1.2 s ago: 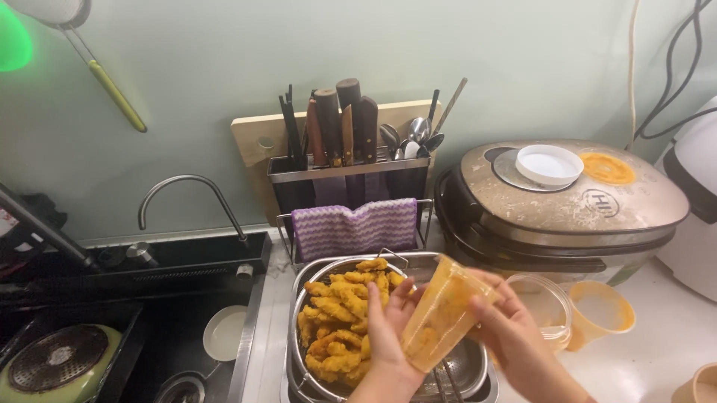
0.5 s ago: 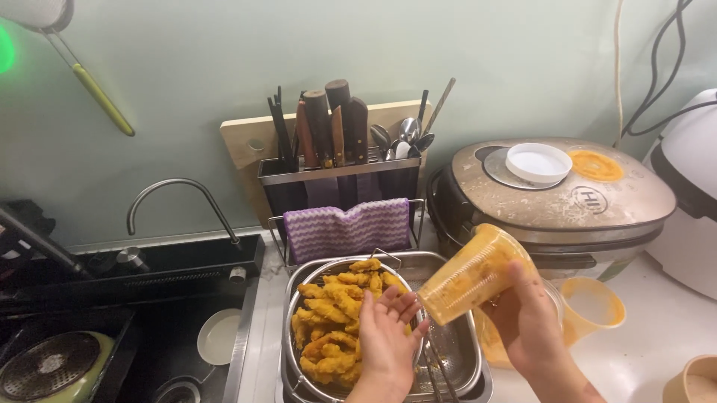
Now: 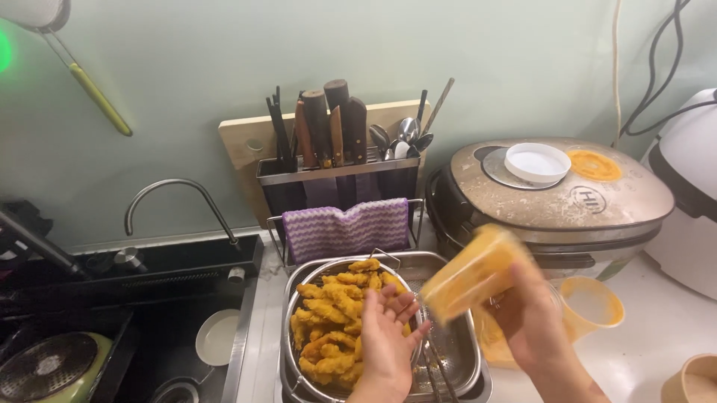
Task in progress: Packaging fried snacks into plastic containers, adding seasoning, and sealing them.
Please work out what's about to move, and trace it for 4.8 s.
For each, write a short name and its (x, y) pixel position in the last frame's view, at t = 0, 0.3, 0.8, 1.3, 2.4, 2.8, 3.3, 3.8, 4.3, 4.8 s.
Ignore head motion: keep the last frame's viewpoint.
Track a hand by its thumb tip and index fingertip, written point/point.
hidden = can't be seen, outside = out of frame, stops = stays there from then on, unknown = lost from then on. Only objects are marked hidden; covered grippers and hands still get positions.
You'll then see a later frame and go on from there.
clear plastic cup of seasoned fried snacks: (473, 275) (445, 306) (518, 265) (482, 281) (468, 292) (465, 324) (521, 373) (503, 382) (416, 331) (446, 364)
round clear cup lid with orange powder: (506, 246) (463, 274) (572, 237) (520, 250) (502, 256) (483, 305) (541, 351) (566, 364) stops
left hand: (368, 292)/(396, 287) (450, 340)/(427, 298) (377, 293)/(430, 296) (356, 291)/(407, 285) (373, 289)/(408, 290) (474, 375)/(466, 332) outside/(528, 379) outside/(499, 352) (438, 378)/(417, 305) outside/(445, 329)
right hand: (516, 262)/(493, 244) (480, 291)/(464, 260) (580, 266)/(535, 232) (529, 272)/(497, 247) (503, 284)/(497, 262) (542, 266)/(472, 269) (521, 378)/(523, 320) (652, 368)/(624, 372) (477, 383)/(449, 364) (477, 368)/(464, 344)

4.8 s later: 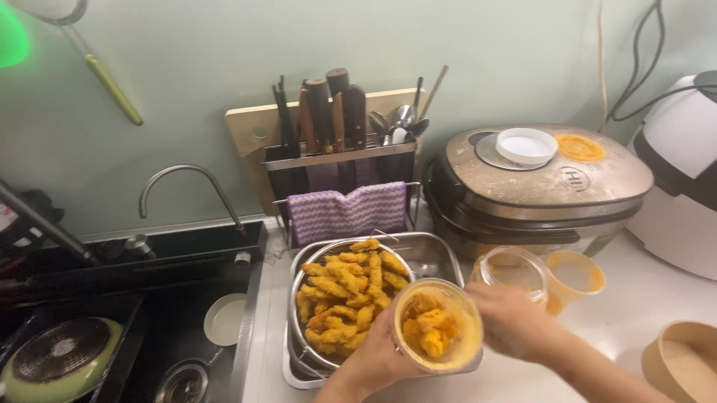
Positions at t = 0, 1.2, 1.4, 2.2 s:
clear plastic cup of seasoned fried snacks: (436, 325) (692, 328) (670, 324) (669, 332)
seasoned fried snack piece: hidden (683, 326) outside outside
left hand: (444, 368)/(434, 294) (699, 367)/(687, 312) (679, 358)/(662, 308) (673, 360)/(651, 306)
right hand: (464, 332)/(453, 311) outside outside outside

